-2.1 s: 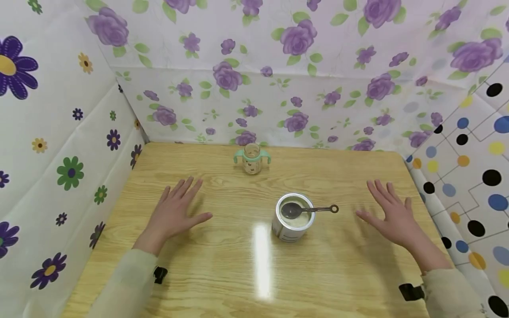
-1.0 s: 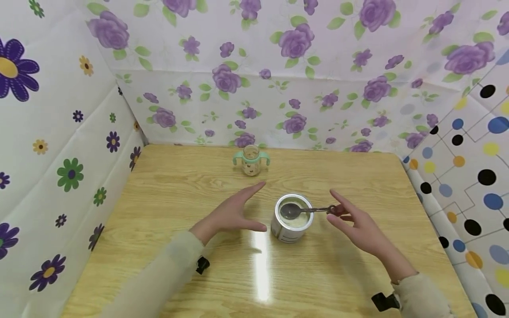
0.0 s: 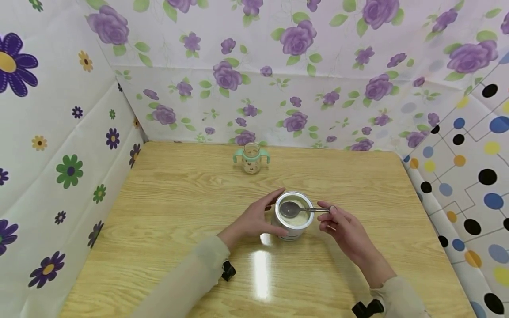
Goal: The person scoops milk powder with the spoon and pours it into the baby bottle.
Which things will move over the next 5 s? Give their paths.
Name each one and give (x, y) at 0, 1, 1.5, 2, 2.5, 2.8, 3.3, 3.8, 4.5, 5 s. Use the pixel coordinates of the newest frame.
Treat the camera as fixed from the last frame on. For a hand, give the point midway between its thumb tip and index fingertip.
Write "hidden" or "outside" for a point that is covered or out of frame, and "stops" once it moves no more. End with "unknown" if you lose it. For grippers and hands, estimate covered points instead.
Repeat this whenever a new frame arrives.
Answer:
left hand: (282, 209) (286, 210) (287, 210) (287, 210) (287, 211) (287, 210) (287, 210) (287, 210) (287, 211) (258, 179)
right hand: (319, 206) (317, 197) (306, 203) (309, 207) (316, 204) (320, 200) stops

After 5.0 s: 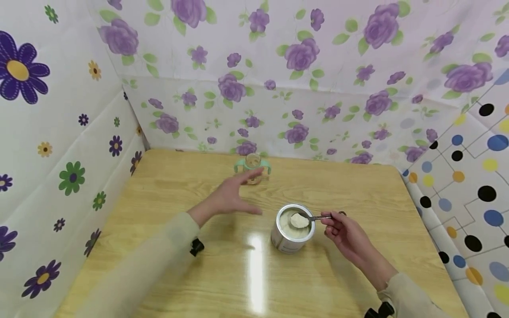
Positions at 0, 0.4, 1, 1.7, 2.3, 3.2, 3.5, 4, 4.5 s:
gray measuring spoon: (317, 218) (317, 218) (318, 218) (319, 214) (308, 171) (273, 149) (269, 151) (264, 153) (261, 153)
left hand: (260, 189) (248, 162) (250, 162) (253, 165) stops
right hand: (323, 212) (324, 212) (324, 212) (326, 206) (316, 163) (279, 142) (274, 143) (268, 146) (260, 146)

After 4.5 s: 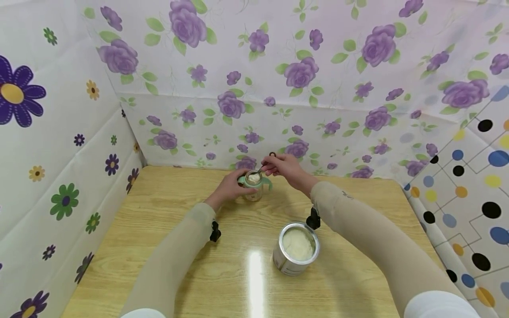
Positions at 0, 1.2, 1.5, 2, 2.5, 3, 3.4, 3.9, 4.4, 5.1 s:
gray measuring spoon: (262, 168) (259, 171) (259, 171) (259, 169) (262, 169) (266, 162) (291, 158) (319, 196) (319, 222) (317, 229)
left hand: (253, 181) (253, 181) (254, 181) (253, 181) (254, 180) (253, 181) (253, 181) (254, 181) (258, 170) (282, 222)
right hand: (261, 160) (257, 170) (257, 171) (257, 165) (259, 165) (267, 155) (296, 153) (325, 188) (324, 213) (319, 222)

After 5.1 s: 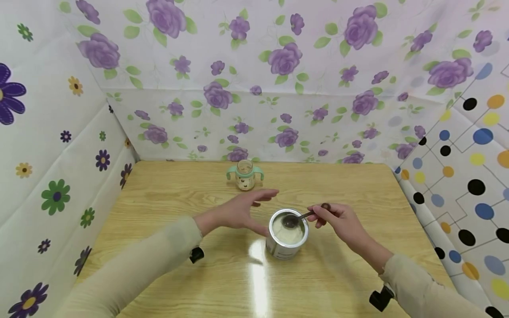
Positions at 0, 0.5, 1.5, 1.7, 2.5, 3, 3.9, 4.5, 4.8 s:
gray measuring spoon: (305, 215) (304, 217) (299, 226) (301, 224) (304, 223) (306, 223) (304, 225) stops
left hand: (271, 210) (280, 224) (282, 226) (282, 226) (281, 226) (281, 226) (281, 226) (266, 202) (250, 175)
right hand: (307, 208) (305, 214) (299, 219) (303, 216) (310, 218) stops

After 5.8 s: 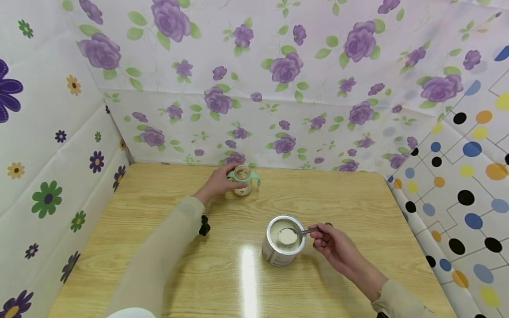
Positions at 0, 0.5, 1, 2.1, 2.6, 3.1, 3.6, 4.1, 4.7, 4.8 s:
gray measuring spoon: (305, 232) (306, 211) (286, 171) (256, 161) (253, 163) (253, 164) (250, 166) stops
right hand: (311, 224) (314, 203) (295, 164) (261, 154) (255, 155) (254, 156) (248, 162) stops

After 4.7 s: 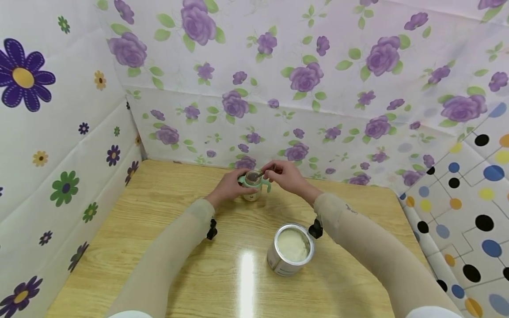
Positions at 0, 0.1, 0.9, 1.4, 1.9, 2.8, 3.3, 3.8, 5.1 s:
gray measuring spoon: (262, 173) (261, 174) (268, 164) (300, 181) (315, 222) (314, 240) (312, 241) stops
left hand: (254, 181) (253, 181) (253, 182) (253, 181) (257, 178) (282, 239) (286, 239) stops
right hand: (261, 171) (261, 171) (269, 157) (307, 177) (320, 215) (315, 235) (308, 242) (310, 241) (320, 239)

